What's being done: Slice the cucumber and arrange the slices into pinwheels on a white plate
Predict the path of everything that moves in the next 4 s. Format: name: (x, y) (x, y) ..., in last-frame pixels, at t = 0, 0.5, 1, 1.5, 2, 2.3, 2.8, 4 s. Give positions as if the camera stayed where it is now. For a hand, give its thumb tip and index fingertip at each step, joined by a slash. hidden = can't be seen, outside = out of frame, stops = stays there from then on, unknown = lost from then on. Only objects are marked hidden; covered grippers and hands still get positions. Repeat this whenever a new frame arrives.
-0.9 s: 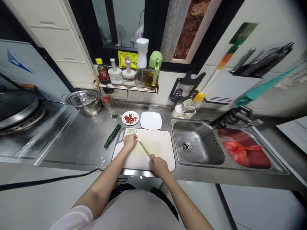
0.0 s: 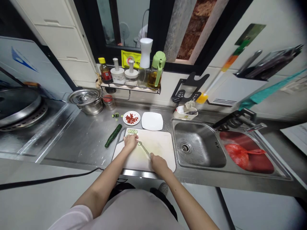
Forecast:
kitchen knife: (146, 151) (147, 152) (147, 152) (147, 152) (150, 157) (152, 151) (151, 149) (151, 149)
cucumber slice: (140, 143) (140, 143) (140, 143) (139, 143) (140, 143) (140, 144) (132, 143) (128, 136)
left hand: (137, 140)/(138, 139) (137, 140)/(138, 139) (137, 140)/(138, 139) (137, 140)/(138, 139) (138, 142)/(139, 142) (137, 143)/(139, 143) (129, 143)/(130, 142) (130, 135)/(130, 133)
right hand: (154, 160)/(151, 158) (156, 161)/(152, 159) (155, 161)/(152, 159) (155, 162)/(152, 159) (158, 165)/(155, 164) (157, 159)/(156, 159) (156, 157)/(155, 156) (155, 157)/(155, 157)

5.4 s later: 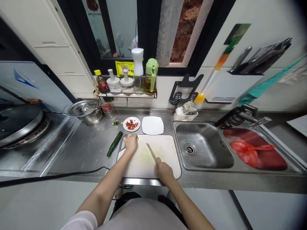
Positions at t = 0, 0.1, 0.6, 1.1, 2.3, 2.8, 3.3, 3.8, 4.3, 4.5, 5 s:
kitchen knife: (153, 154) (153, 154) (153, 154) (153, 154) (150, 160) (150, 160) (150, 160) (150, 161) (149, 160) (150, 160) (152, 163)
cucumber slice: hidden (139, 141) (143, 152) stops
left hand: (136, 138)/(138, 138) (138, 140)/(139, 140) (140, 151)/(142, 150) (139, 150)/(141, 147) stops
right hand: (159, 164)/(157, 163) (159, 165)/(157, 162) (159, 164)/(157, 162) (159, 163)/(158, 162) (160, 171)/(156, 168) (159, 170)/(156, 168) (158, 169)/(155, 166) (159, 172)/(156, 169) (158, 169)/(155, 167) (159, 171)/(156, 168) (162, 174)/(159, 171)

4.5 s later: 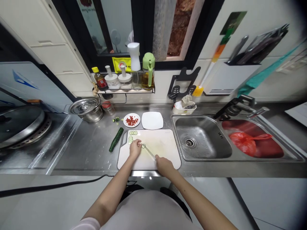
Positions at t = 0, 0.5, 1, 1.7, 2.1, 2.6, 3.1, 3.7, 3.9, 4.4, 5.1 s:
kitchen knife: (151, 153) (153, 155) (152, 153) (161, 145) (157, 144) stops
cucumber slice: (143, 146) (144, 146) (143, 146) (145, 145) (144, 145) (145, 146) (130, 145) hidden hidden hidden hidden
cucumber slice: hidden hidden hidden hidden hidden hidden hidden hidden hidden (136, 133) (144, 145)
left hand: (140, 144)/(141, 142) (140, 144)/(141, 142) (140, 144)/(142, 142) (143, 145)/(143, 142) (144, 146)/(143, 143) (144, 146)/(144, 145) (129, 145)/(129, 144) (131, 138)/(130, 135) (135, 134)/(134, 131) (134, 134)/(136, 132) (140, 145)/(142, 143)
right hand: (160, 162)/(157, 160) (162, 165)/(160, 163) (160, 161)/(157, 159) (166, 152)/(166, 151) (162, 150)/(161, 150) stops

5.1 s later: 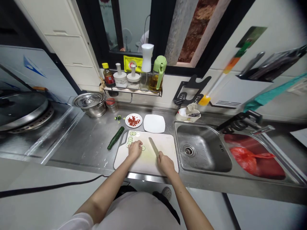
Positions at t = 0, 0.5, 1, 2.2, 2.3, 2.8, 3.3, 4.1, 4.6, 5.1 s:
kitchen knife: (154, 148) (151, 156) (150, 156) (150, 156) (150, 157) (151, 159) (150, 157) (150, 157) (150, 157) (152, 159)
right hand: (159, 156)/(159, 156) (157, 164)/(157, 164) (157, 165)/(156, 165) (159, 168)/(155, 164) (159, 169)/(156, 165) (160, 170)/(158, 168) (159, 168)/(156, 165) (159, 168)/(156, 165) stops

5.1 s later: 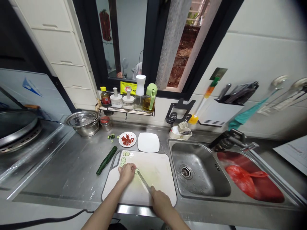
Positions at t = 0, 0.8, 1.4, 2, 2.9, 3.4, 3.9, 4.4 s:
kitchen knife: (145, 183) (147, 184) (153, 176) (153, 174) (153, 175) (154, 173) (150, 175) (147, 176)
cucumber slice: (137, 171) (137, 171) (137, 171) (121, 166) (119, 169) stops
cucumber slice: hidden hidden hidden hidden hidden hidden (129, 153) (138, 168)
left hand: (132, 169)/(135, 169) (134, 170)/(135, 169) (137, 171)/(137, 170) (121, 168)/(123, 168) (119, 168)/(120, 166) (127, 152)/(126, 150) (127, 153)/(128, 152) (135, 166)/(137, 167)
right hand: (156, 196)/(151, 192) (155, 194)/(153, 194) (159, 187)/(158, 188) (159, 184)/(158, 184) (158, 183)/(157, 184) (159, 182)/(158, 183) (155, 184)/(155, 185) (152, 185)/(152, 187)

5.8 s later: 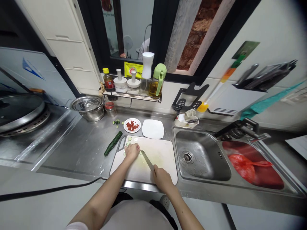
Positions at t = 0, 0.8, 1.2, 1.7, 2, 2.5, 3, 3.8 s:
right hand: (155, 170)/(154, 171) (155, 172)/(153, 171) (155, 173)/(153, 171) (156, 175)/(154, 173) (155, 173)/(153, 171) (157, 176)/(154, 174) (156, 173)/(153, 171) (157, 177)/(154, 174)

